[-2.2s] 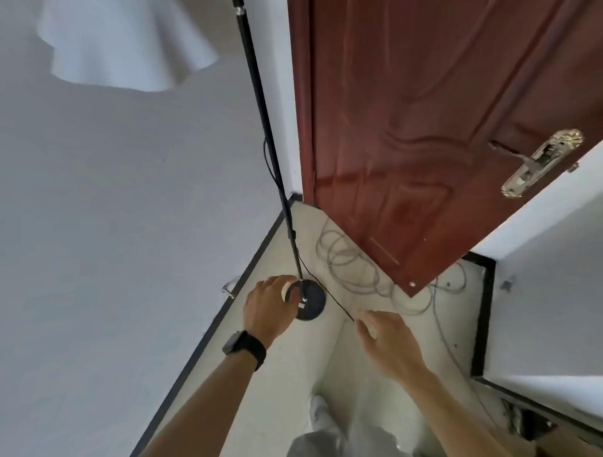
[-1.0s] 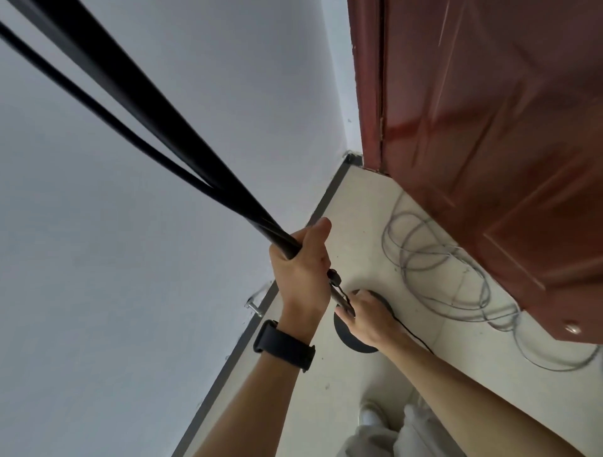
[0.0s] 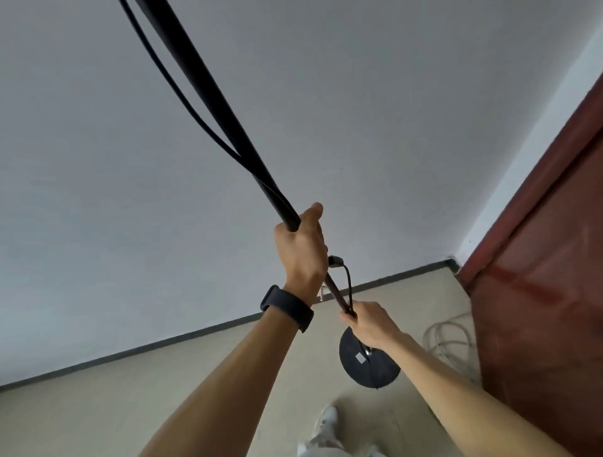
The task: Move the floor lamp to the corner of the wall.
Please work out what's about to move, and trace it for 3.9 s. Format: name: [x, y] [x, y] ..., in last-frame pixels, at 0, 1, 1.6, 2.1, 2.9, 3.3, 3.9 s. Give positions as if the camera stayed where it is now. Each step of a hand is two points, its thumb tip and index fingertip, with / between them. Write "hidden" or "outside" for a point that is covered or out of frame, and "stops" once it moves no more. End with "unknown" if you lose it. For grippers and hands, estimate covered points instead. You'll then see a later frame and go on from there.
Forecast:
black floor lamp: [283, 207] outside outside outside outside outside outside
black lamp cord with plug: [350, 283] outside outside outside outside outside outside
left hand: [319, 209]/[306, 239] outside outside outside outside outside outside
right hand: [342, 312]/[353, 323] outside outside outside outside outside outside

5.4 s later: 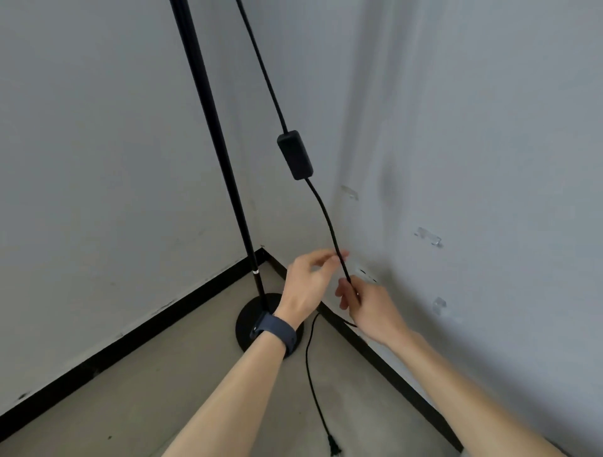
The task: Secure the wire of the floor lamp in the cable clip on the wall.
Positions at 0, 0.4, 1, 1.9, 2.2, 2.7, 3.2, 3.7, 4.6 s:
black lamp cord with plug: [334, 243] [348, 222] [350, 197] [354, 204] [363, 223] [407, 249] [420, 239] [421, 239] [433, 272]
left hand: [338, 257]/[348, 254] [313, 195]/[323, 198] [337, 189]/[336, 193] [334, 185]/[333, 188] [332, 192]/[335, 199] [404, 239]/[401, 245] [403, 225]/[397, 232] [403, 225]/[396, 234] [431, 279]/[428, 283]
right hand: [343, 277]/[338, 298] [375, 243]/[374, 252] [368, 203]/[371, 205] [358, 231]/[357, 225] [378, 273]/[369, 280] [415, 261]/[408, 261] [444, 246]/[443, 249] [448, 242]/[451, 247] [428, 306]/[412, 318]

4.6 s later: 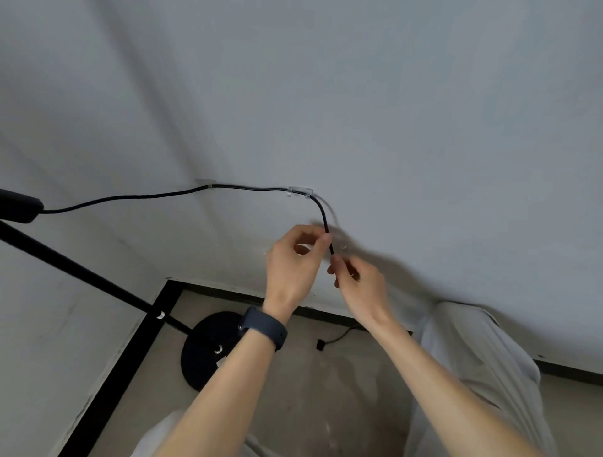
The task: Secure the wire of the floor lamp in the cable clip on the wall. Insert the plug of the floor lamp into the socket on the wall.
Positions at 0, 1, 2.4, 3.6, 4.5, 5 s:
black lamp cord with plug: [325, 221] [337, 208] [347, 265] [358, 265] [370, 258] [358, 238]
left hand: [325, 231]/[325, 235] [318, 233]/[315, 252] [301, 312]/[302, 310] [276, 311]/[268, 315] [289, 290]/[286, 289] [293, 288]/[282, 285]
right hand: [337, 255]/[329, 273] [337, 264]/[329, 275] [311, 300]/[309, 309] [333, 297]/[334, 312] [375, 309]/[375, 318] [371, 305]/[376, 310]

